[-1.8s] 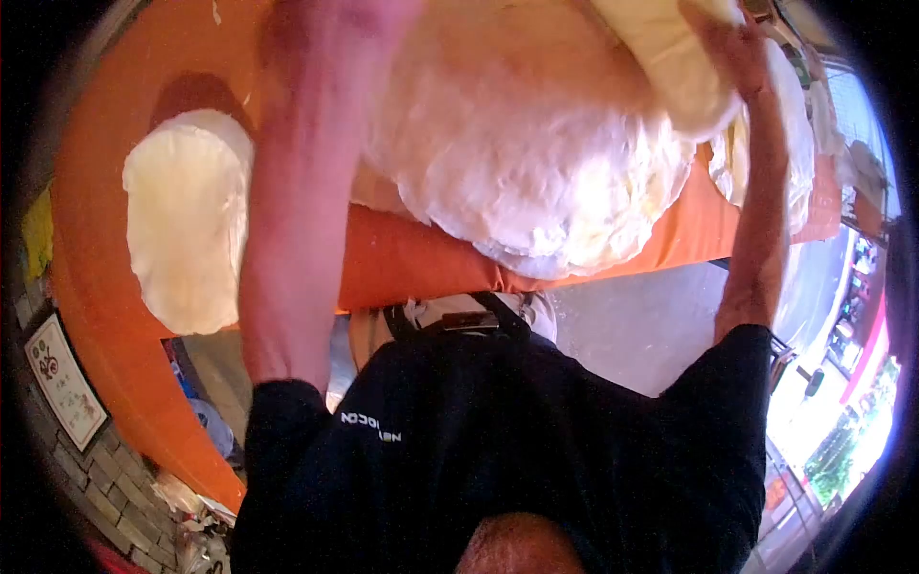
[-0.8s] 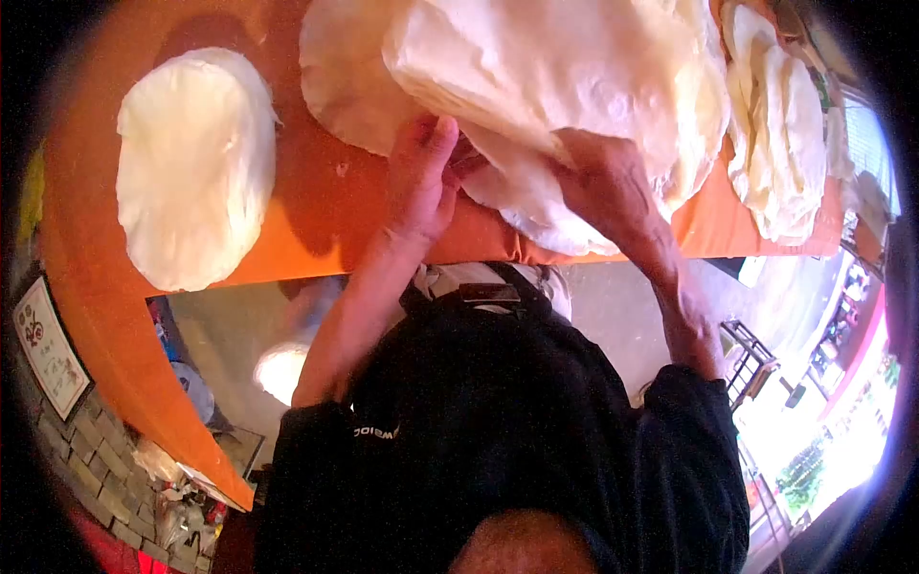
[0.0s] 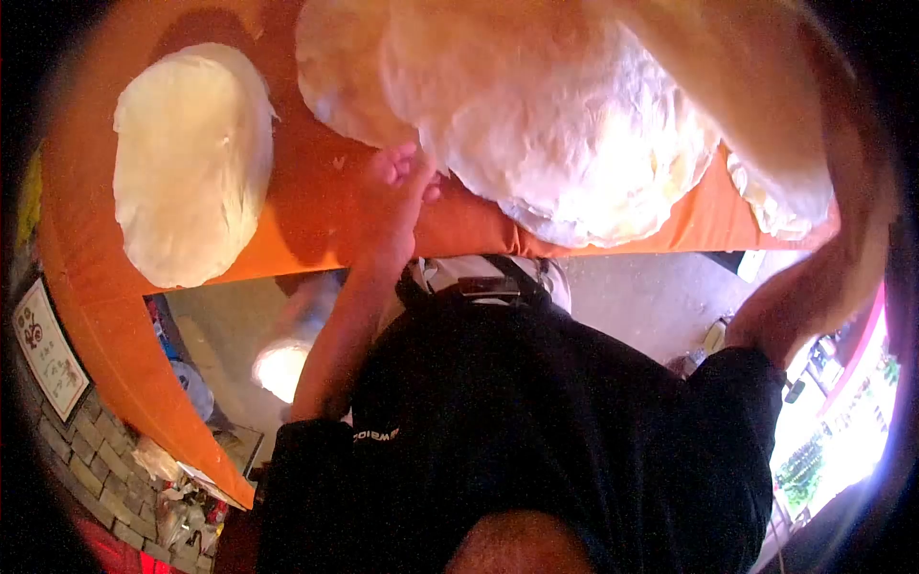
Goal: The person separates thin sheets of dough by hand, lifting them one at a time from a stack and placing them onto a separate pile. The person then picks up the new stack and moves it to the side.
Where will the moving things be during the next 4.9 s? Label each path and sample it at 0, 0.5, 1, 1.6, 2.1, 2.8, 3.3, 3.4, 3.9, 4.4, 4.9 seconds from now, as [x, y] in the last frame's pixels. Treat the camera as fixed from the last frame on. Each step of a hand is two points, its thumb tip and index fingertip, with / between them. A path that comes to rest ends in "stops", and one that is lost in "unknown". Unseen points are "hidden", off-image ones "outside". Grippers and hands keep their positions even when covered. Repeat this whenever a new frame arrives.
round stack of thin dough sheets: [718, 86] [533, 70] [525, 84] [451, 62] [469, 72] [488, 91] [488, 98] [491, 98] [482, 96] [472, 100] [467, 104]
left hand: [427, 157]/[424, 153] [463, 166]/[469, 154] [444, 143]/[474, 142] [546, 200]/[561, 216] [320, 124]/[362, 92] [352, 114]/[336, 91] [386, 155]/[369, 134] [387, 157]/[367, 132] [354, 142]/[347, 116] [367, 146]/[348, 123] [352, 163]/[345, 142]
right hand: [720, 23]/[719, 21] [537, 141]/[533, 140] [481, 177]/[501, 141] outside [604, 89]/[596, 80] [618, 50]/[608, 34] [633, 78]/[611, 72] [630, 55]/[605, 48] [601, 31]/[593, 12] [602, 68]/[601, 54] [596, 98]/[583, 82]

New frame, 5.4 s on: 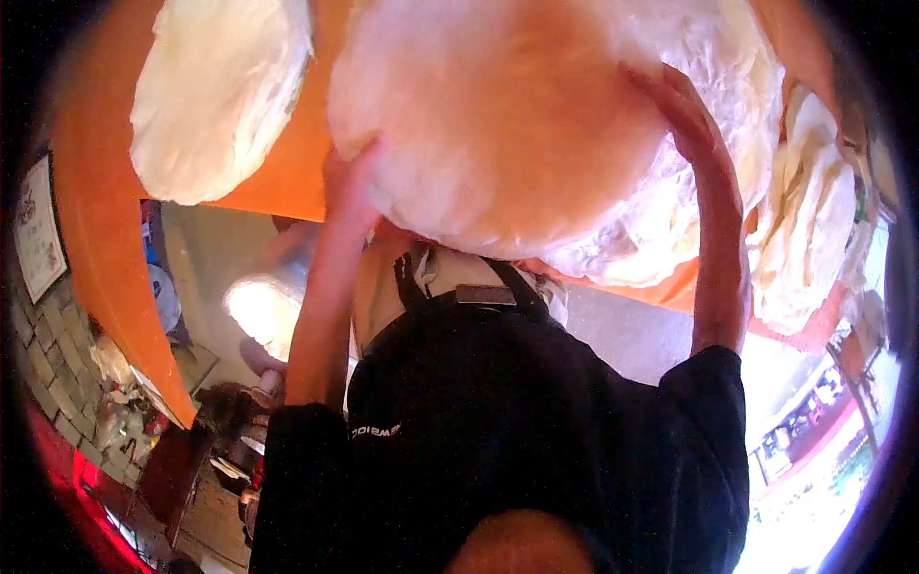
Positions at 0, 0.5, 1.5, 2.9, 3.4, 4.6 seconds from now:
round stack of thin dough sheets: [498, 112] [503, 106] [235, 96] [231, 73] [213, 74] [213, 74]
round stack of thin dough sheets: hidden [699, 22] [699, 22] [681, 46] [709, 44] [566, 58]
left hand: [383, 140]/[367, 122] [377, 167]/[369, 130] [148, 157]/[148, 147] [177, 128]/[161, 103] [263, 127]/[254, 97] [478, 85]/[491, 82]
right hand: [636, 80]/[624, 75] [654, 76]/[640, 68] [282, 0]/outside [581, 55]/[618, 25] [691, 18]/[695, 18] [553, 126]/[559, 119]

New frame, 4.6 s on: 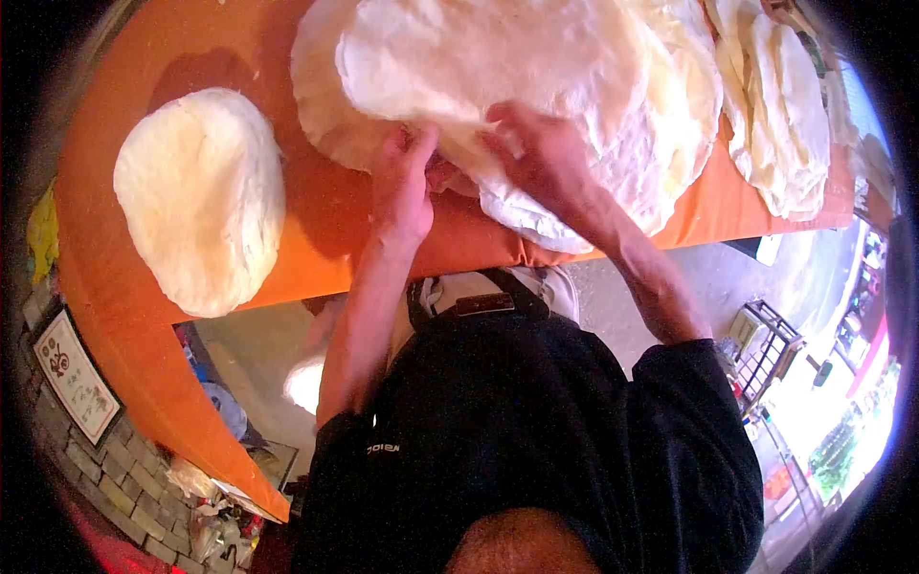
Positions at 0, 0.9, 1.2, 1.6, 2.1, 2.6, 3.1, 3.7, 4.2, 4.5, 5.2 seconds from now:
round stack of thin dough sheets: [495, 60] [676, 50] [467, 53] [461, 74] [458, 87] [676, 14] [506, 81] [498, 90] [500, 66] [565, 44] [499, 86]
left hand: [419, 127]/[430, 118] [413, 148]/[413, 139] [390, 146]/[413, 132] [385, 153]/[416, 143] [369, 148]/[415, 129] [424, 167]/[434, 160] [447, 160]/[446, 161] [466, 146]/[465, 128] [453, 132]/[447, 120] [446, 126]/[453, 115] [423, 139]/[451, 133]
right hand: [495, 132]/[497, 123] outside [489, 107]/[482, 105] [450, 156]/[448, 140] [467, 190]/[464, 150] [625, 61]/[614, 48] [550, 128]/[530, 111] [498, 149]/[501, 120] [481, 138]/[485, 125] [624, 8]/[636, 7] [494, 146]/[499, 142]

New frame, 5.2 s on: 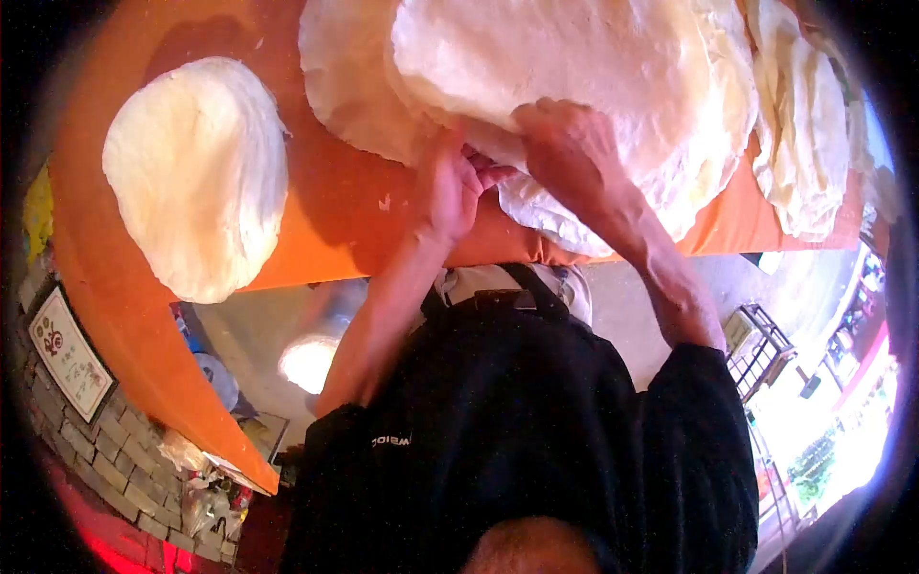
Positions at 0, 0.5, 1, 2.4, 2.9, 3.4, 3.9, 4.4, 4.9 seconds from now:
round stack of thin dough sheets: [546, 79] [539, 84] [779, 68] [800, 79] [592, 106] [597, 134] [692, 119] [613, 129] [602, 128]
left hand: [450, 125]/[479, 120] [432, 116]/[476, 99] [448, 107]/[482, 102] [488, 134]/[496, 129] [503, 188]/[493, 174] [545, 205]/[546, 185] [531, 176]/[536, 157] [513, 179]/[533, 172] [498, 179]/[522, 169]
right hand: [528, 141]/[533, 137] [503, 147]/[517, 121] [770, 76]/[770, 61] [815, 91]/[813, 64] [625, 178]/[611, 162] [565, 220]/[575, 165] [771, 137]/[767, 117] [593, 185]/[596, 187] [534, 220]/[538, 188]

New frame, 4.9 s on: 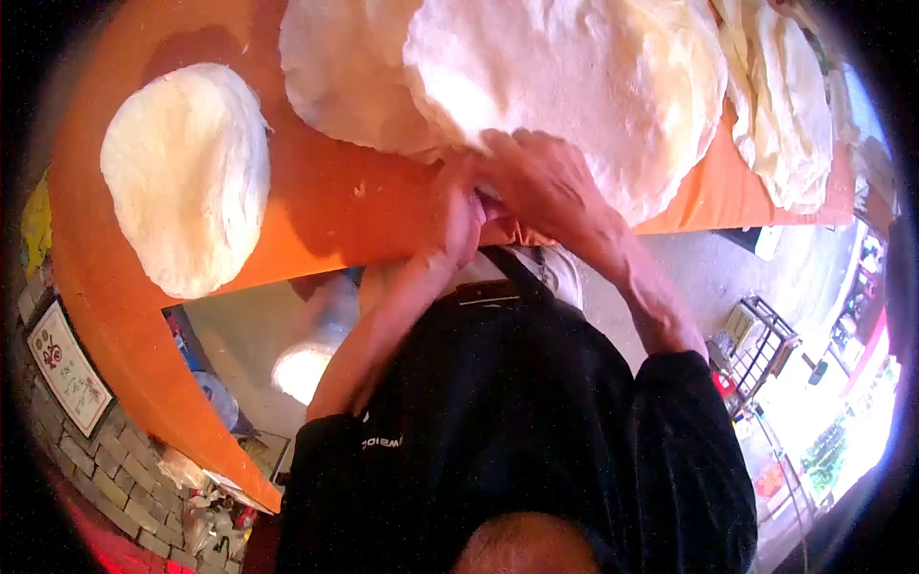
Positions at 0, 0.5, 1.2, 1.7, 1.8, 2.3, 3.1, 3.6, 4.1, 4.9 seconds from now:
round stack of thin dough sheets: [560, 93] [702, 84] [562, 72] [565, 90] [568, 84] [568, 83] [564, 84] [776, 91] [582, 97] [775, 108]
left hand: [464, 153]/[489, 144] [476, 135]/[493, 130] [457, 133]/[454, 128] [523, 171]/[511, 137] [525, 170]/[514, 133] [528, 136]/[519, 109] [507, 134]/[499, 117] [493, 149]/[480, 122] [518, 169]/[517, 136] [471, 182]/[467, 159]
right hand: [501, 187]/[501, 156] [703, 47]/[712, 43] [601, 140]/[586, 121] [555, 145]/[548, 119] [558, 143]/[551, 119] [562, 157]/[560, 116] [554, 135]/[562, 121] [754, 81]/[754, 72] [534, 148]/[559, 140] [770, 75]/[768, 72]

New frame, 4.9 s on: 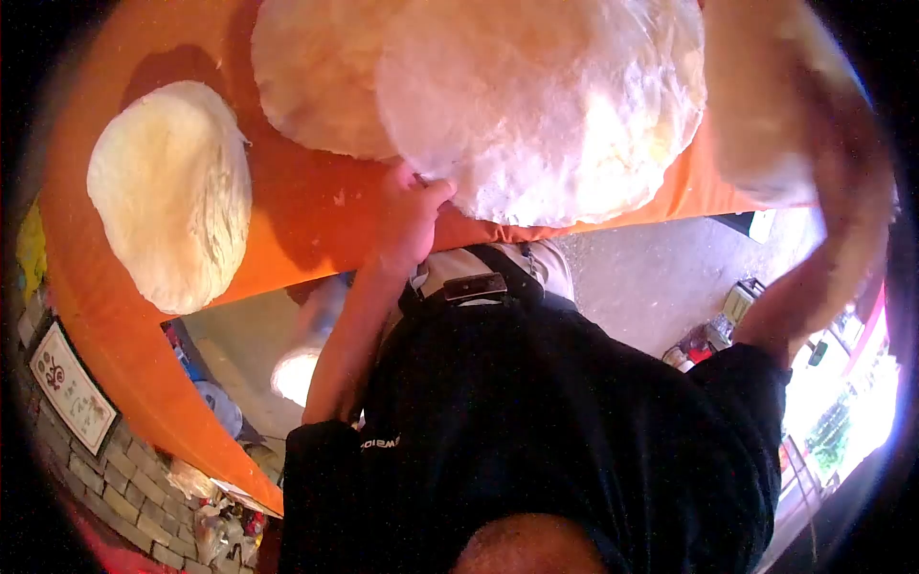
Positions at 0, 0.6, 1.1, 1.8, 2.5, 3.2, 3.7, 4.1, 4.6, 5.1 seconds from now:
round stack of thin dough sheets: [761, 93] [525, 95] [392, 72] [412, 79] [406, 84] [409, 72] [410, 73] [395, 84] [386, 83] [220, 145]
left hand: [449, 183]/[445, 159] [474, 209]/[468, 183] [398, 166]/[430, 134] [283, 126]/[297, 119] [249, 173]/[268, 140] [287, 127]/[285, 123] [288, 140]/[295, 131] [294, 143]/[289, 133] [305, 153]/[305, 139] [130, 227]/[129, 211]
right hand: [753, 58]/[751, 55] [428, 186]/[480, 144] [398, 193]/[384, 169] [547, 24]/[544, 14] [555, 36]/[554, 54] outside outside outside outside outside

